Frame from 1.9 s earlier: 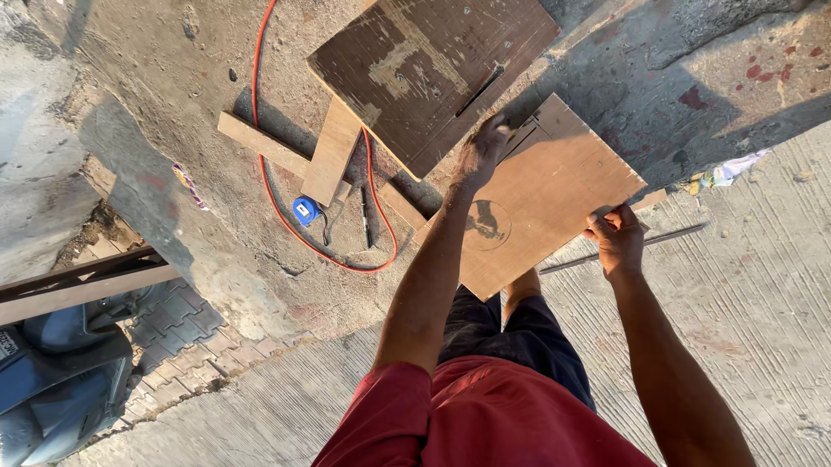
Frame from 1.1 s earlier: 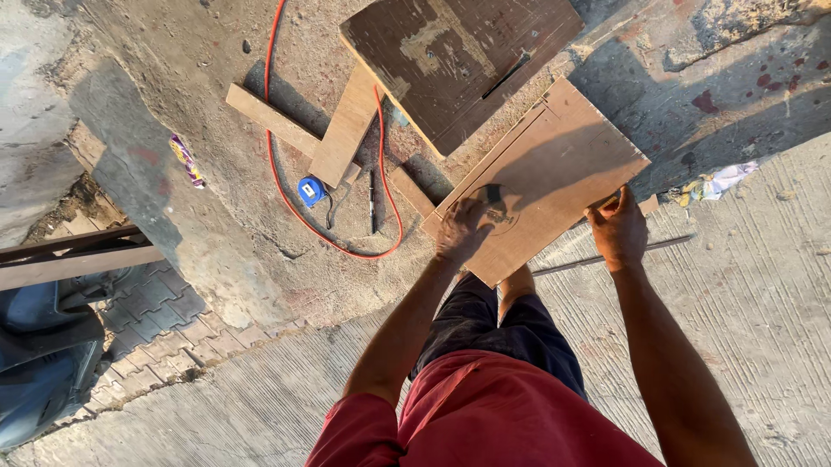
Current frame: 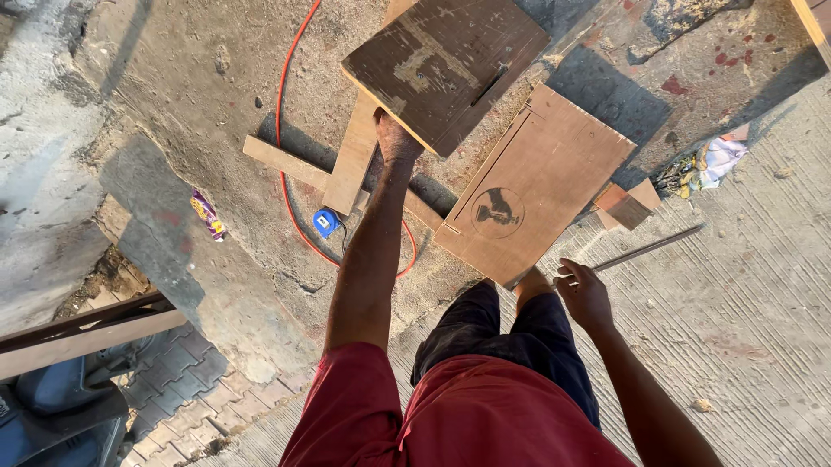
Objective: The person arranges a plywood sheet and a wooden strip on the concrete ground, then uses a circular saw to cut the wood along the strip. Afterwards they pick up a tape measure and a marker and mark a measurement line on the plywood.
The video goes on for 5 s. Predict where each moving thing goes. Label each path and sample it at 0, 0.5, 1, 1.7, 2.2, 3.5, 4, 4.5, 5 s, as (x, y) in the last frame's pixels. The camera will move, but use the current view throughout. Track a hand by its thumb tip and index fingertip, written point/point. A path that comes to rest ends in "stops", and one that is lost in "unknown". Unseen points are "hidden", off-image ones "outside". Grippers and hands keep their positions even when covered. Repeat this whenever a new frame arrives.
plywood sheet with round black logo: (534, 185) (534, 185) (534, 185) (534, 185) (534, 185) (558, 195) (559, 193) (551, 192) (552, 190)
circular saw with wooden base plate: (445, 67) (463, 55) (470, 120) (537, 255) (544, 230) (586, 174) (610, 176) (650, 187) (658, 189)
left hand: (432, 118)/(423, 100) (436, 68)/(419, 54) (408, 169)/(381, 145) (511, 276)/(512, 271) (525, 286)/(544, 281) (474, 263)/(471, 257) (473, 268)/(471, 262) (469, 273)/(464, 265) (469, 272)/(465, 264)
right hand: (558, 281)/(561, 260) (547, 242)/(551, 217) (524, 250)/(520, 224) (556, 327)/(530, 295) (604, 290)/(602, 261) (624, 219)/(626, 202) (626, 223)/(632, 204) (630, 232)/(639, 213) (645, 230)/(651, 212)

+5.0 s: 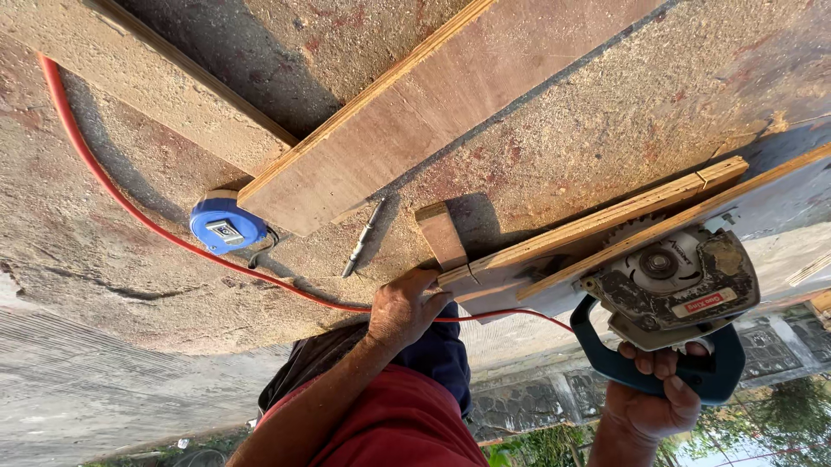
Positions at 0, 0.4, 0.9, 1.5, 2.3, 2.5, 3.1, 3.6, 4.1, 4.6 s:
plywood sheet with round black logo: (587, 239) (588, 241) (588, 241) (587, 242) (581, 230) (506, 269) (501, 264) (504, 262) (508, 262) (515, 259)
circular saw with wooden base plate: (669, 285) (671, 286) (680, 287) (683, 281) (655, 271) (642, 262) (639, 245) (639, 246) (660, 239) (674, 235)
left hand: (449, 298)/(439, 274) (448, 298)/(438, 277) (450, 298)/(438, 276) (449, 299)/(438, 278) (449, 298)/(441, 273) (447, 295)/(438, 273) (448, 278)/(438, 265) stops
right hand: (681, 379)/(691, 358) (688, 383)/(700, 358) (700, 388)/(710, 362) (704, 385)/(713, 358) (662, 363)/(675, 346) (645, 348)/(663, 329) (641, 318)/(656, 310) (640, 319)/(656, 309) (663, 316)/(681, 300) (677, 314)/(695, 300)

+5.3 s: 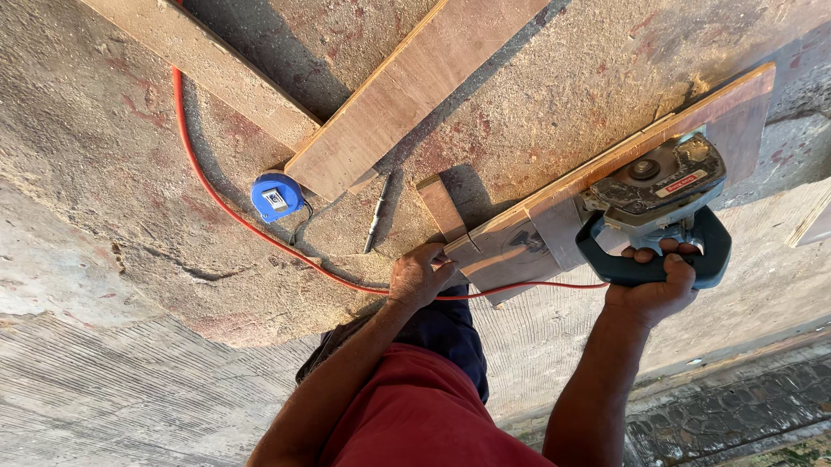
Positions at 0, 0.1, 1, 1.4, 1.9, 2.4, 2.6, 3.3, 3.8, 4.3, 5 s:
plywood sheet with round black logo: (523, 244) (524, 245) (564, 215) (565, 211) (537, 198) (526, 186) (525, 182) (547, 177) (547, 178) (538, 182) (562, 177)
circular saw with wooden base plate: (653, 192) (653, 191) (716, 213) (715, 234) (673, 274) (662, 290) (667, 293) (625, 303) (609, 315) (618, 316) (655, 291)
left hand: (455, 267)/(446, 253) (455, 267)/(445, 252) (453, 266)/(445, 256) (450, 263)/(442, 254) (427, 250)/(419, 238) (412, 233)/(411, 220) (413, 231)/(410, 220) (442, 240)/(431, 233) (443, 236)/(430, 231) (441, 244)/(429, 234) (448, 227)/(435, 219)
right hand: (674, 261)/(686, 246) (673, 259)/(687, 244) (778, 292)/(774, 273) (773, 324)/(764, 298) (706, 357)/(706, 332) (680, 358)/(682, 341) (686, 360)/(687, 342) (664, 349)/(659, 342) (645, 364)/(638, 344) (656, 364)/(646, 336) (699, 339)/(691, 324)

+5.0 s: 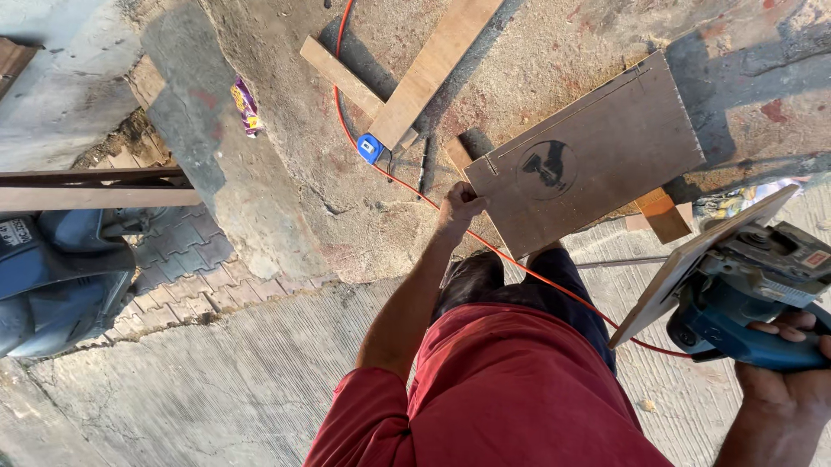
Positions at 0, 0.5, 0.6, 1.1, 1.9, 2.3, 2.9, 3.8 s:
plywood sheet with round black logo: (587, 153) (587, 150) (588, 150) (585, 150) (583, 125) (584, 166) (578, 169) (584, 163)
circular saw with wooden base plate: (740, 279) (756, 263) (755, 259) (746, 267) (702, 360) (594, 394) (595, 353) (640, 242)
left hand: (488, 197)/(480, 192) (490, 199)/(477, 197) (489, 198)/(477, 196) (492, 195)/(486, 191) (601, 35)/(605, 12) (675, 138)/(683, 131) (568, 121)/(580, 71) (565, 152)/(565, 106)
right hand: (819, 342)/(811, 327) outside outside outside/(826, 309) (732, 440)/(729, 424) (603, 459)/(608, 443) (596, 418)/(607, 408) (650, 309)/(670, 289)

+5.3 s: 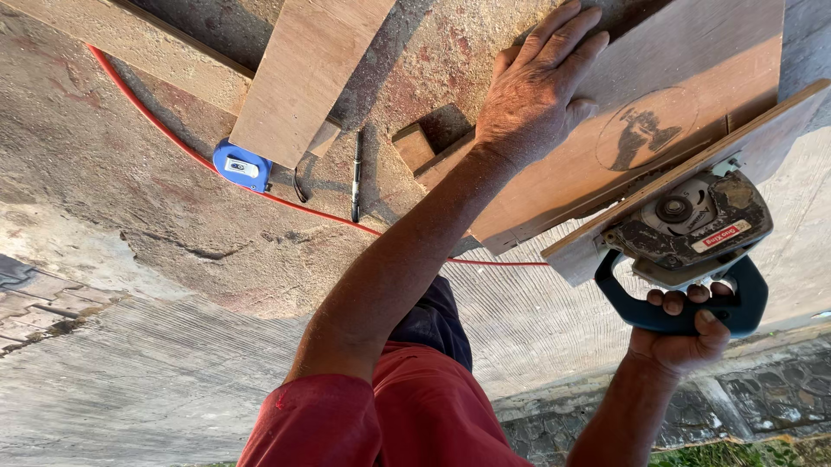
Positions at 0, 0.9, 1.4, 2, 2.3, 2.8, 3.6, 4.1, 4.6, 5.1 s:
circular saw with wooden base plate: (683, 227) (681, 215) (681, 214) (699, 207) (706, 202) (714, 200) (727, 199) (734, 196) (726, 216) (728, 343)
left hand: (589, 113)/(602, 36) (579, 110)/(590, 33) (579, 106)/(587, 30) (580, 107)/(587, 30) (581, 107)/(588, 31) (579, 107)/(587, 32) (577, 109)/(586, 31) (575, 107)/(585, 31) (574, 101)/(581, 24) (558, 91)/(572, 18)
right hand: (708, 312)/(716, 295) (663, 289)/(688, 272) (662, 285)/(685, 269) (684, 280)/(706, 255) (691, 278)/(714, 253) (694, 274)/(716, 256) (704, 270)/(727, 252) (711, 267)/(735, 249) (703, 289)/(728, 264) (705, 405)/(717, 379)

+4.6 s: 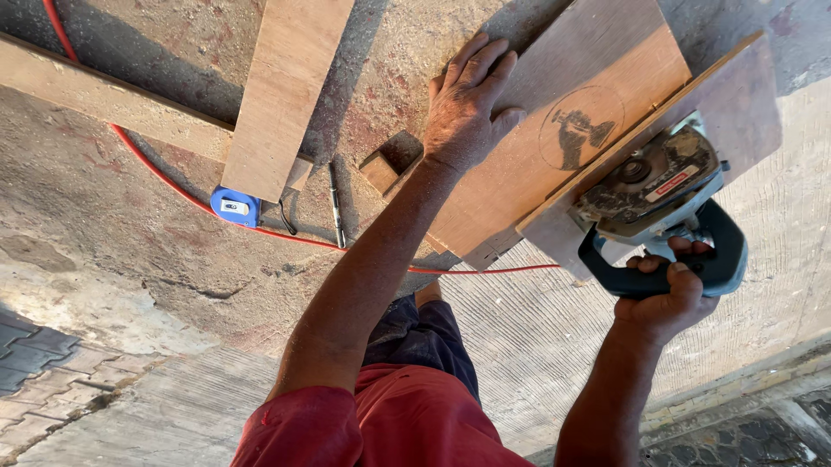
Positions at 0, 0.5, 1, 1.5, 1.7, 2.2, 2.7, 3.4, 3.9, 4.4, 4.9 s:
circular saw with wooden base plate: (652, 188) (700, 314) (771, 346) outside outside outside (730, 10) (683, 25) hidden hidden hidden
left hand: (522, 118)/(510, 53) (507, 111)/(502, 50) (489, 89)/(480, 28) (481, 82)/(457, 30) (474, 88)/(445, 45) (459, 101)/(434, 63) (474, 94)/(447, 54) (500, 83)/(466, 40) (459, 134)/(415, 86) (461, 126)/(416, 76) (459, 125)/(415, 74)
right hand: (678, 270)/(698, 243) (717, 394)/(724, 365) (731, 384)/(739, 351) outside outside outside outside (536, 197)/(530, 188) (503, 186)/(507, 177) (500, 182)/(504, 176) (505, 185)/(510, 180)

